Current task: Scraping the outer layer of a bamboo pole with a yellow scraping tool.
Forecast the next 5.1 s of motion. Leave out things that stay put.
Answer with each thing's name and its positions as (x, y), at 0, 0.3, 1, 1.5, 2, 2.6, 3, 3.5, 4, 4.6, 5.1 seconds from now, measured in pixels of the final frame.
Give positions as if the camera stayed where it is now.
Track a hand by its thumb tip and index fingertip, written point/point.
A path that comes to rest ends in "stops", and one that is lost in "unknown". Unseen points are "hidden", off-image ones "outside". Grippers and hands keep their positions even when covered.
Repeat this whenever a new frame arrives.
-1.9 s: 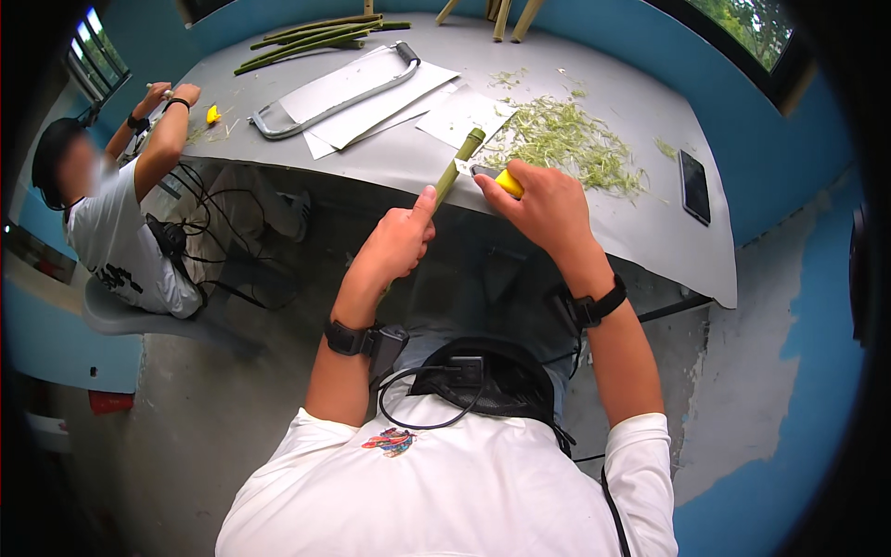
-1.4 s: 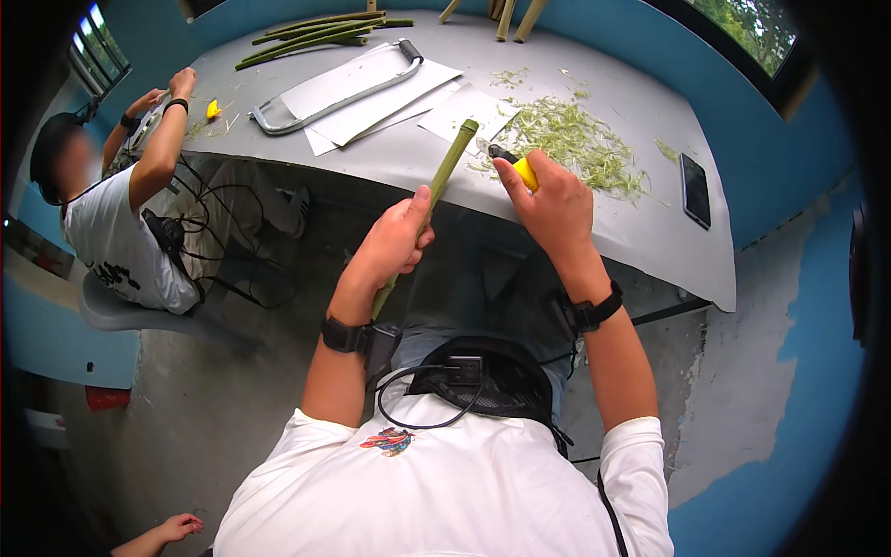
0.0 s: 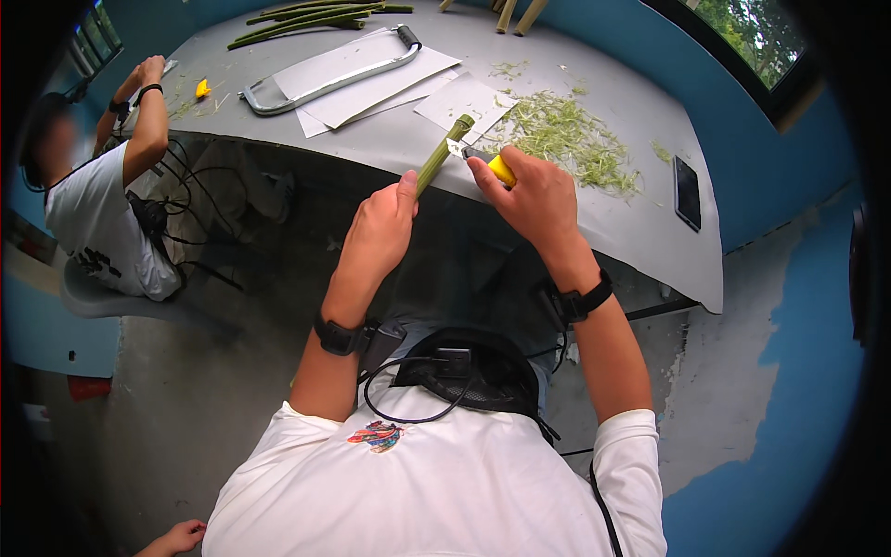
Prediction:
green bamboo pole: (430, 167) (433, 164) (432, 165) (429, 165) (429, 170) (428, 172) (427, 175) (447, 170) (452, 165) (453, 163) (446, 174)
yellow-handled scraping knife: (494, 164) (492, 164) (491, 163) (508, 155) (496, 163) (499, 159) (507, 156) (516, 157) (518, 171) (500, 184) (517, 169)
left hand: (412, 171)/(404, 215) (416, 170)/(406, 211) (410, 170)/(408, 213) (408, 169)/(405, 219) (411, 169)/(408, 219) (412, 170)/(405, 221) (410, 169)/(405, 221) (426, 179)/(421, 215) (437, 182)/(435, 219) (437, 173)/(435, 216) (432, 178)/(429, 220)
right hand: (473, 165)/(512, 183) (471, 165)/(511, 183) (469, 167)/(510, 182) (482, 154)/(516, 176) (472, 165)/(511, 181) (476, 159)/(515, 175) (486, 155)/(526, 172) (499, 173)/(527, 183) (495, 178)/(535, 195) (478, 191)/(522, 199) (492, 172)/(531, 191)

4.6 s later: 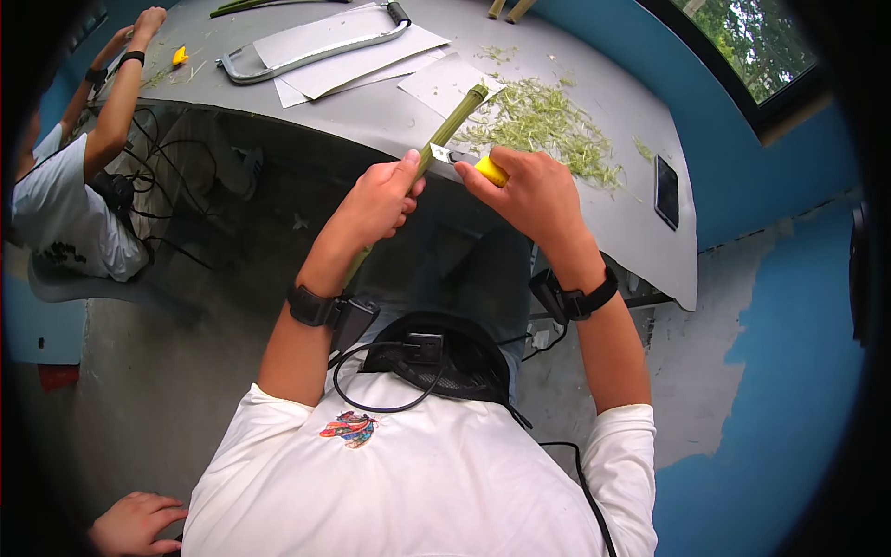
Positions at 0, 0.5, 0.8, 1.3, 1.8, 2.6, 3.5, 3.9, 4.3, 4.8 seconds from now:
yellow-handled scraping knife: (483, 167) (503, 153) (488, 163) (499, 149) (514, 146) (487, 167) stops
right hand: (460, 173)/(505, 185) (477, 155)/(514, 176) (465, 168)/(510, 182) (478, 151)/(515, 172) (492, 144)/(524, 171) (466, 173)/(508, 184) stops

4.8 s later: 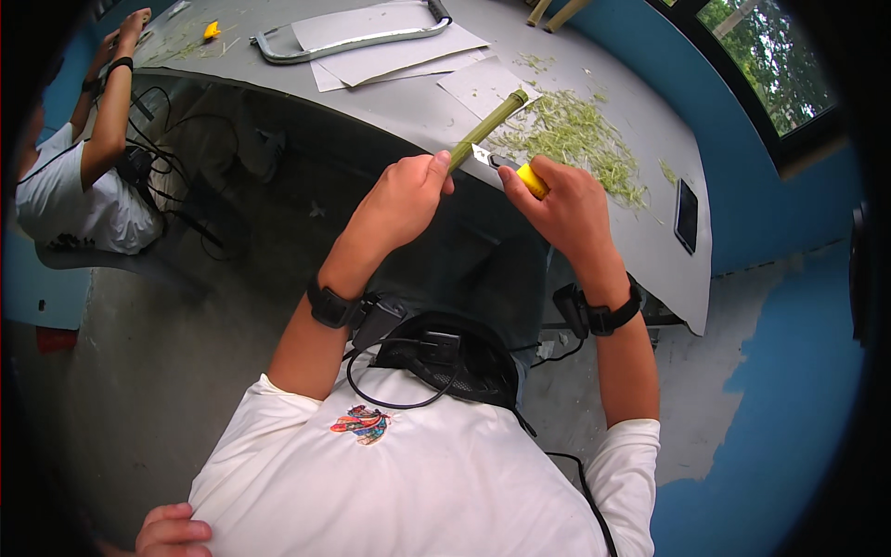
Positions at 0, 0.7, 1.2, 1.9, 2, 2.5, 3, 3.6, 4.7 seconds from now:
yellow-handled scraping knife: (525, 174) (540, 152) (532, 164) (531, 163) (534, 164) (533, 162) (530, 164) (514, 175) (511, 175)
left hand: (446, 152)/(438, 192) (455, 154)/(448, 195) (454, 154)/(446, 198) (440, 167)/(433, 197) (441, 173)/(439, 197) (439, 170)/(423, 206) (436, 176)/(431, 197) (441, 177)/(443, 194) (440, 165)/(431, 174)
right hand: (502, 177)/(543, 197) (516, 149)/(555, 178) (508, 162)/(545, 186) (509, 160)/(543, 186) (511, 160)/(544, 186) (511, 158)/(543, 185) (507, 161)/(542, 186) (493, 179)/(533, 194) (491, 180)/(530, 195)

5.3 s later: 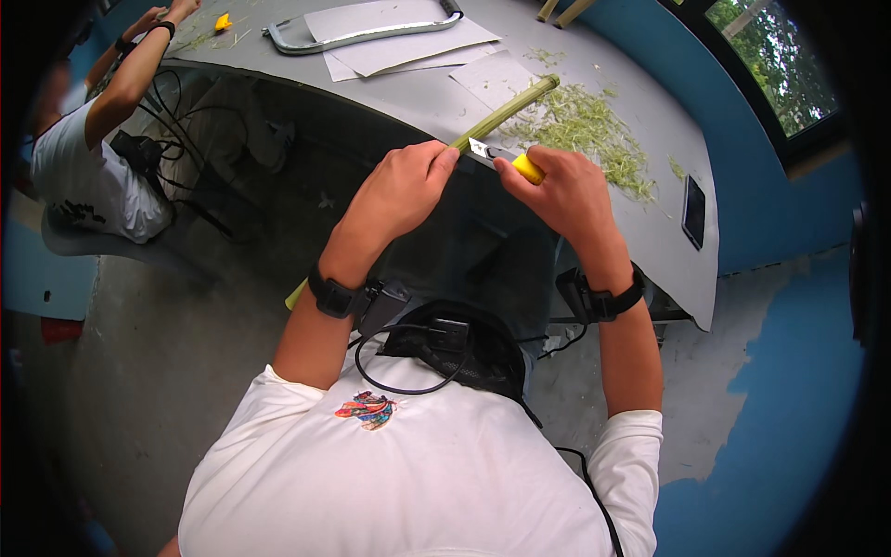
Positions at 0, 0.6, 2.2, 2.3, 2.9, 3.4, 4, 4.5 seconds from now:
green bamboo pole: (468, 138) (460, 142) (471, 145) (466, 150) (472, 150) (464, 155) (479, 161) (466, 150)
yellow-handled scraping knife: (521, 164) (529, 154) (537, 158) (524, 167) (552, 148) (522, 167) (562, 157) (543, 151)
left hand: (453, 155)/(443, 163) (443, 157)/(437, 166) (461, 164)/(446, 170) (464, 163)/(449, 169) (463, 168)/(447, 170) (469, 167)/(447, 170) (458, 182)/(455, 169) (460, 166)/(421, 188)
right hand: (500, 168)/(539, 181) (508, 152)/(543, 176) (515, 155)/(548, 183) (502, 169)/(542, 191) (529, 138)/(554, 177) (500, 165)/(538, 189) (541, 140)/(564, 179) (528, 152)/(548, 171)

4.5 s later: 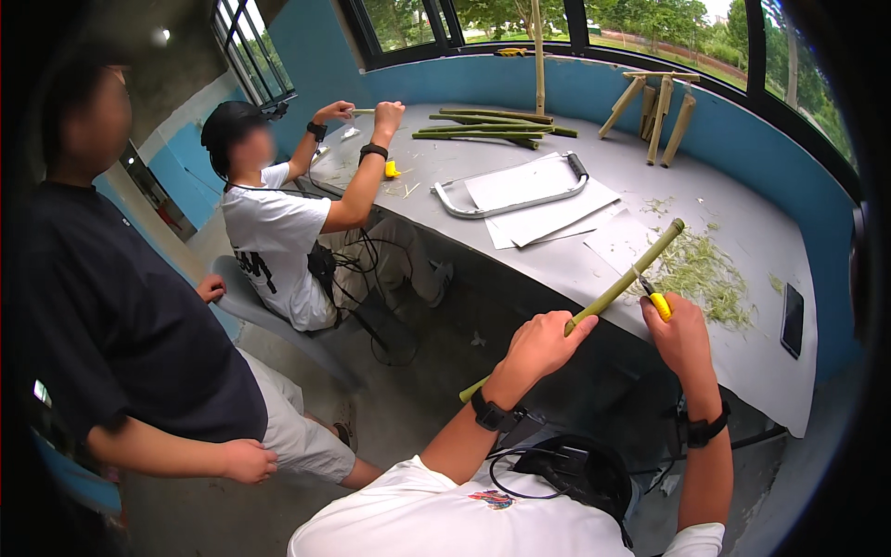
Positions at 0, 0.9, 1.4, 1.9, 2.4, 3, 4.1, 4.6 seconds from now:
green bamboo pole: (599, 305) (599, 309) (598, 311) (600, 310) (598, 310) (586, 314) (609, 288) (614, 287)
yellow-handled scraping knife: (657, 301) (662, 303) (665, 303) (663, 303) (663, 304) (662, 302) (631, 322) (638, 317)
left hand: (593, 320)/(564, 336) (584, 320)/(557, 344) (582, 323)/(563, 339) (584, 323)/(565, 336) (583, 324)/(566, 335) (573, 323)/(560, 333) (582, 304)/(575, 336) (589, 302)/(584, 335)
right hand: (645, 304)/(662, 317) (646, 297)/(667, 322) (649, 294)/(670, 324) (648, 295)/(668, 324) (648, 296)/(667, 325) (645, 293)/(664, 326) (612, 328)/(647, 339) (617, 318)/(648, 338)

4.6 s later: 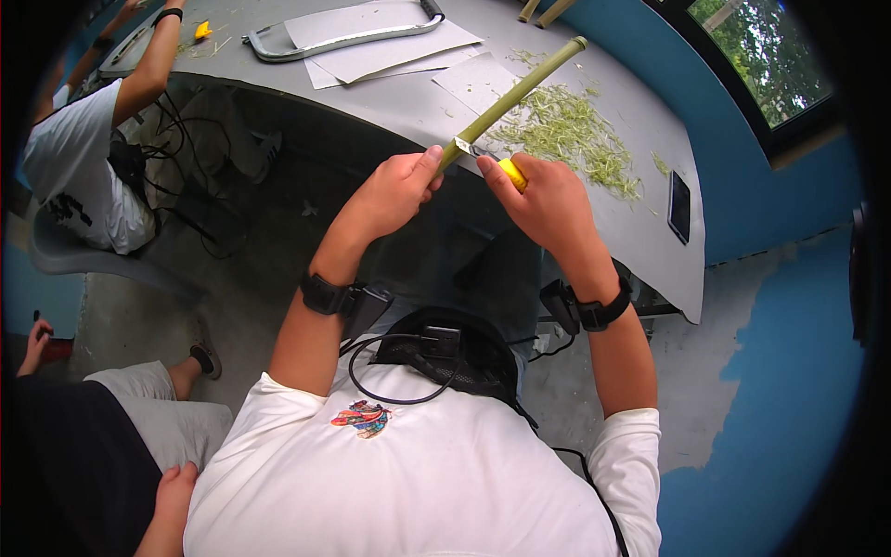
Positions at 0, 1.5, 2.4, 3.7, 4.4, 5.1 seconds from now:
green bamboo pole: (473, 131) (471, 133) (463, 141) (452, 143) (453, 149) (458, 147)
yellow-handled scraping knife: (507, 168) (503, 166) (535, 147) (542, 145) (522, 157) (520, 156)
left hand: (441, 148)/(434, 189) (440, 145)/(430, 189) (438, 147)/(421, 189) (441, 158)/(414, 178) (449, 163)/(418, 174) (448, 167)/(421, 176)
right hand: (479, 168)/(519, 195) (480, 165)/(516, 193) (507, 139)/(539, 173) (516, 128)/(539, 169) (499, 147)/(530, 179) (496, 149)/(529, 177)

